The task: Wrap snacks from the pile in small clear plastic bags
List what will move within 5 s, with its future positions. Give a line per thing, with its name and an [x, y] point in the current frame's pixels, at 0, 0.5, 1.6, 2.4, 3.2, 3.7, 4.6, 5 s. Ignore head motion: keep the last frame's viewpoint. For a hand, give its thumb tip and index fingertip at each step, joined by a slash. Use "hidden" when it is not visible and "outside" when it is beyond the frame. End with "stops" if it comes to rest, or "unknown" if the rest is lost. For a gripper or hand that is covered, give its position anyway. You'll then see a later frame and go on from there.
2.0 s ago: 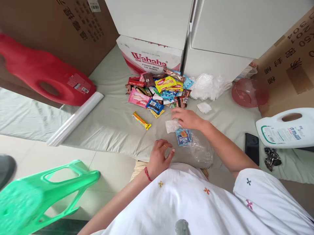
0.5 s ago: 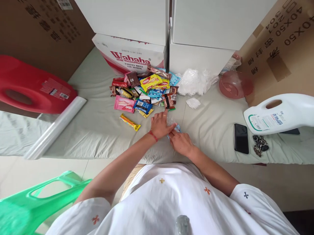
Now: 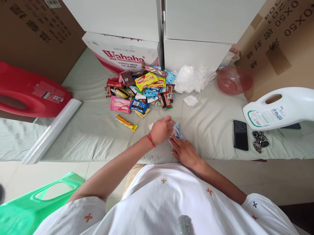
blue snack packet: [177, 131] [174, 134] [173, 135] [177, 132] [231, 81] [229, 84] stops
clear plastic bag: [176, 134] [179, 143] [173, 134] [177, 132] [231, 81] [229, 84] stops
clear plastic bag: [152, 127] [152, 127] [152, 127] [152, 127] [152, 127] [162, 130] [165, 124] [165, 127]
left hand: [171, 128]/[171, 129] [169, 145]/[179, 136] [169, 128]/[171, 129] [174, 131]/[178, 138] [155, 137]/[155, 138] [165, 133]/[168, 134] [157, 126]/[156, 128] [156, 124]/[153, 127]
right hand: [173, 152]/[169, 141] [192, 154]/[182, 148] [175, 126]/[176, 126] [184, 135]/[180, 134] [227, 89]/[224, 95] [169, 131]/[171, 133] [185, 126]/[187, 128] [188, 133]/[187, 134]

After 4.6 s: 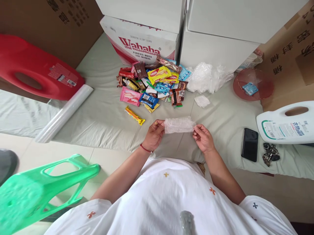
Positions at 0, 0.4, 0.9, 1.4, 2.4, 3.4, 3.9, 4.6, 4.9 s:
clear plastic bag: [179, 125] [177, 127] [178, 132] [177, 123] [190, 144] [188, 133] [192, 138] [194, 138] [193, 131]
left hand: [166, 124]/[164, 125] [164, 121]/[161, 124] [172, 126]/[170, 129] [165, 121]/[163, 123] [171, 131]/[171, 133] [181, 133]/[175, 135] [177, 137]/[173, 140] [179, 140]/[175, 138] [192, 152]/[190, 139]
right hand: [194, 128]/[195, 129] [197, 135]/[195, 136] [178, 127]/[176, 124] [188, 147]/[185, 147] [205, 117]/[195, 119] [203, 130]/[203, 131] [199, 129]/[198, 131] [199, 118]/[202, 121] [207, 115]/[210, 118]

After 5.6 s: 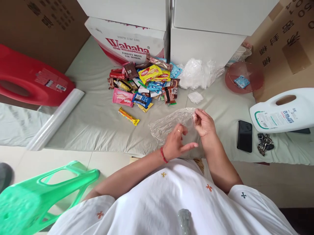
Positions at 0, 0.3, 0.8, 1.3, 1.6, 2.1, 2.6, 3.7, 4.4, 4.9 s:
clear plastic bag: [173, 123] [167, 126] [170, 127] [184, 118] [175, 125] [177, 127] [169, 129] [178, 127] [177, 133] [177, 133]
blue biscuit packets: hidden hidden hidden hidden hidden [155, 86] [155, 86] [155, 86] [153, 87] [170, 99]
left hand: [197, 145]/[187, 136] [189, 125]/[188, 127] [186, 125]/[188, 128] [167, 121]/[167, 129] [181, 125]/[180, 130] [160, 126]/[162, 130] [145, 114]/[140, 119] [168, 148]/[167, 125] unknown
right hand: [194, 109]/[198, 111] [195, 108]/[195, 109] [188, 124]/[188, 125] [200, 117]/[201, 118] [188, 122]/[189, 122] [201, 117]/[203, 119] [190, 105]/[193, 108] [193, 122]/[194, 118] [154, 92]/[155, 81] [171, 97]/[172, 94]

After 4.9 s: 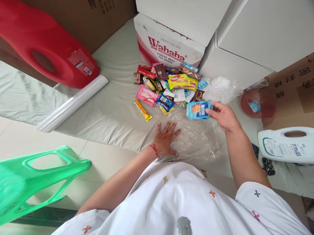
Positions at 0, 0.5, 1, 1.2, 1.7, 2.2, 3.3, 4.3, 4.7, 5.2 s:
clear plastic bag: [195, 138] [195, 138] [195, 138] [195, 138] [195, 138] [197, 144] [193, 146] [196, 139] stops
blue biscuit packets: [199, 110] [190, 135] [190, 136] [191, 136] [187, 137] [190, 138] [188, 137] [190, 136] [190, 137] [191, 138]
right hand: [203, 109]/[201, 106] [192, 140]/[189, 125] [193, 143]/[188, 130] [195, 136]/[192, 127] [191, 139]/[185, 131] [188, 122]/[184, 114] [193, 147]/[188, 150] [196, 149]/[187, 148] [194, 148]/[187, 148] [206, 147]/[202, 144]

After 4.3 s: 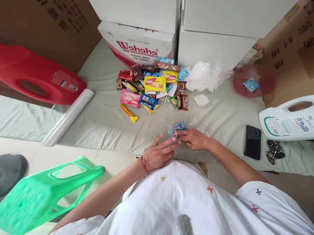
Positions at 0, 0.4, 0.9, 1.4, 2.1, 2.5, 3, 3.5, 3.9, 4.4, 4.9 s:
clear plastic bag: [182, 133] [181, 131] [180, 131] [177, 130] [179, 129] [184, 128] [189, 125] [175, 126] [179, 127] [172, 132] [169, 138]
blue biscuit packets: [178, 130] [178, 131] [179, 132] [178, 130] [173, 132] [181, 128] [182, 128] [175, 126] [179, 127] [173, 132] [170, 140]
left hand: [170, 153]/[174, 156] [171, 134]/[172, 135] [170, 132]/[168, 137] [163, 133]/[162, 137] [168, 130]/[165, 134] [176, 130]/[180, 129] [178, 132]/[182, 131] [175, 133]/[175, 120] [172, 132]/[180, 130] [170, 136]/[179, 125] [172, 129]/[174, 130]
right hand: [186, 142]/[176, 142] [180, 141]/[175, 142] [192, 139]/[189, 136] [190, 121]/[190, 121] [176, 131]/[171, 126] [184, 127]/[179, 118] [193, 123]/[195, 123] [177, 133]/[171, 128] [176, 142]/[170, 135] [179, 132]/[173, 129] [174, 128]/[176, 134]

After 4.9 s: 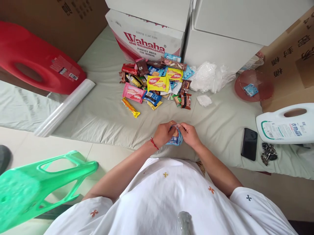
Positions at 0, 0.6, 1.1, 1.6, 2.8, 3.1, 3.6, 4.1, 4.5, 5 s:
clear plastic bag: [175, 134] [178, 140] [179, 137] hidden [253, 85] stops
blue biscuit packets: [175, 136] [178, 142] [179, 139] hidden [253, 85] stops
clear plastic bag: [204, 100] [204, 100] [204, 100] [204, 100] [186, 120] [191, 121] [180, 121] [181, 126] [176, 130] [186, 130]
left hand: [175, 126]/[177, 128] [178, 129]/[179, 128] [177, 129]/[177, 126] [152, 132]/[153, 131] [184, 123]/[183, 127] [180, 125]/[177, 127] [176, 120]/[172, 120] [175, 126]/[171, 126] [174, 125]/[173, 130] [170, 124]/[168, 127]
right hand: [177, 125]/[178, 132] [178, 131]/[179, 136] [181, 131]/[182, 136] unknown

